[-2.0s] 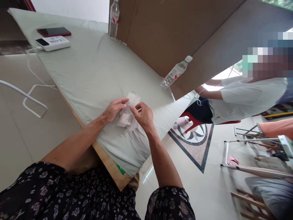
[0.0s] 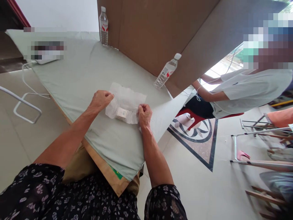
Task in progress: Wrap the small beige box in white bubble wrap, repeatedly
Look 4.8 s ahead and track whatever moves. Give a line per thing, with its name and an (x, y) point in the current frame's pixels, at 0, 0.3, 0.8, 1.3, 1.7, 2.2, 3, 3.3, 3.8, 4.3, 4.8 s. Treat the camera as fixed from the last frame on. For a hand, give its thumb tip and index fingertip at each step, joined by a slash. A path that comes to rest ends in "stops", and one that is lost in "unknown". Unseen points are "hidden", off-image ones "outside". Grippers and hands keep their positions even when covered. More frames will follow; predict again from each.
small beige box: (122, 112) (122, 112) (122, 113) (122, 114) (156, 113) (153, 111) (142, 108) (125, 112) stops
white bubble wrap sheet: (125, 104) (124, 106) (120, 111) (122, 112) (123, 111) (123, 111) (123, 111) (123, 111) (123, 111) (123, 108) (125, 105)
left hand: (112, 96)/(113, 100) (111, 97)/(110, 96) (108, 115)/(113, 111) (114, 128)/(116, 112) (118, 122)/(119, 110) (116, 126)/(119, 110) (114, 124)/(117, 108) (114, 124)/(117, 107) (112, 124)/(116, 110) (116, 122)/(117, 120) (123, 110)/(121, 110)
right hand: (139, 105)/(139, 106) (140, 103)/(141, 101) (131, 120)/(126, 120) (122, 116)/(125, 107) (151, 112)/(157, 106) (128, 127)/(131, 117) (139, 112)/(144, 105) (122, 116)/(123, 107) (125, 123)/(128, 112) (130, 120)/(128, 122) (128, 110)/(129, 113)

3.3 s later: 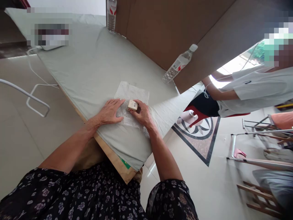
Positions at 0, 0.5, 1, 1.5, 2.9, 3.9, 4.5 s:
white bubble wrap sheet: (132, 104) (132, 104) (132, 102) (134, 98) (134, 100) (139, 101) (139, 106)
left hand: (121, 117)/(125, 101) (120, 117)/(124, 104) (124, 115)/(125, 113) (131, 104)/(130, 103) (120, 104)/(120, 100) (130, 105)/(129, 106) (130, 110)/(133, 108)
right hand: (130, 110)/(131, 101) (133, 117)/(136, 105) (138, 114)/(136, 116) (137, 104)/(138, 107) (127, 111)/(126, 109) (129, 111)/(128, 96) (146, 113)/(151, 108)

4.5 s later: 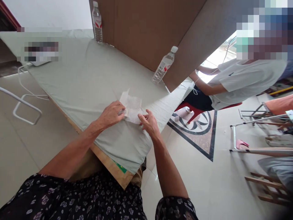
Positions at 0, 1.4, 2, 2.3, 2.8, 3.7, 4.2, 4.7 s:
small beige box: (132, 115) hidden (125, 113) (126, 114) (125, 115) (122, 116) stops
white bubble wrap sheet: (131, 108) (124, 102) (125, 104) (125, 102) (125, 101) (122, 115) stops
left hand: (122, 113)/(125, 111) (124, 111)/(122, 107) (123, 113)/(126, 104) (124, 113)/(127, 109) (123, 113)/(126, 109) (122, 114)/(121, 110) (123, 115)/(124, 110) (123, 116)/(123, 105)
right hand: (138, 114)/(144, 109) (125, 117)/(121, 102) (122, 102)/(127, 103) (123, 101)/(126, 103) (122, 101)/(123, 100) (123, 118)/(120, 110) (124, 109)/(123, 112) (120, 122)/(123, 109)

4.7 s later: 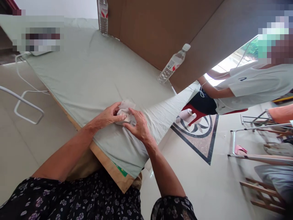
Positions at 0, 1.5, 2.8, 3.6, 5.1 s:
small beige box: (122, 116) (123, 115) (124, 108) (123, 108) (121, 107)
white bubble wrap sheet: (125, 112) (124, 110) (122, 109) stops
left hand: (127, 117)/(127, 104) (124, 110)/(122, 99) (116, 102)/(114, 94) (109, 118)/(104, 106) (122, 112)/(120, 95)
right hand: (122, 123)/(126, 109) (124, 99)/(125, 98) (122, 113)/(125, 99) (148, 120)/(154, 115) (125, 109)/(122, 109)

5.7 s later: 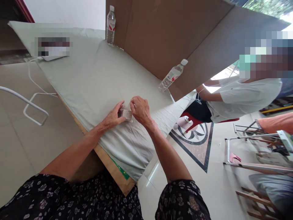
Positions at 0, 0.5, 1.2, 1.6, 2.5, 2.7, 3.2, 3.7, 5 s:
small beige box: (126, 114) (130, 119) (125, 122) (127, 119) (132, 112) (133, 113) (132, 112) (162, 120) (155, 116)
white bubble wrap sheet: (127, 112) (131, 110) (128, 112) (133, 111) (132, 105) (133, 106) (130, 111) (130, 114) (130, 114)
left hand: (125, 118)/(125, 101) (128, 118)/(127, 100) (122, 109)/(127, 103) (127, 109)/(122, 104) (122, 97)/(122, 91) (132, 104)/(131, 96) (124, 127)/(128, 110) (123, 130)/(127, 112) (122, 129)/(125, 110)
right hand: (131, 102)/(130, 105) (137, 88)/(136, 91) (134, 106)/(133, 108) (142, 107)/(140, 107) (146, 103)/(145, 102) (143, 109)/(140, 106) (134, 117)/(134, 109) (159, 120)/(165, 114) (149, 120)/(153, 112)

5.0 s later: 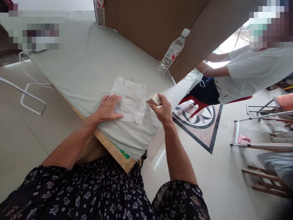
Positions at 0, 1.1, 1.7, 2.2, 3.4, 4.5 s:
small beige box: (154, 100) (129, 101) (129, 101) (129, 101) hidden hidden
white bubble wrap sheet: (129, 100) (129, 100) (129, 100) (129, 92) (130, 94) (132, 94)
left hand: (121, 115)/(123, 98) (122, 116)/(121, 97) (117, 121)/(120, 109) (126, 100)/(126, 101) (125, 99)/(125, 98) (121, 99)/(119, 99)
right hand: (148, 104)/(152, 96) (125, 106)/(126, 95) (131, 120)/(128, 116) (132, 100)/(134, 102) (128, 107)/(125, 106) (124, 104)/(123, 100)

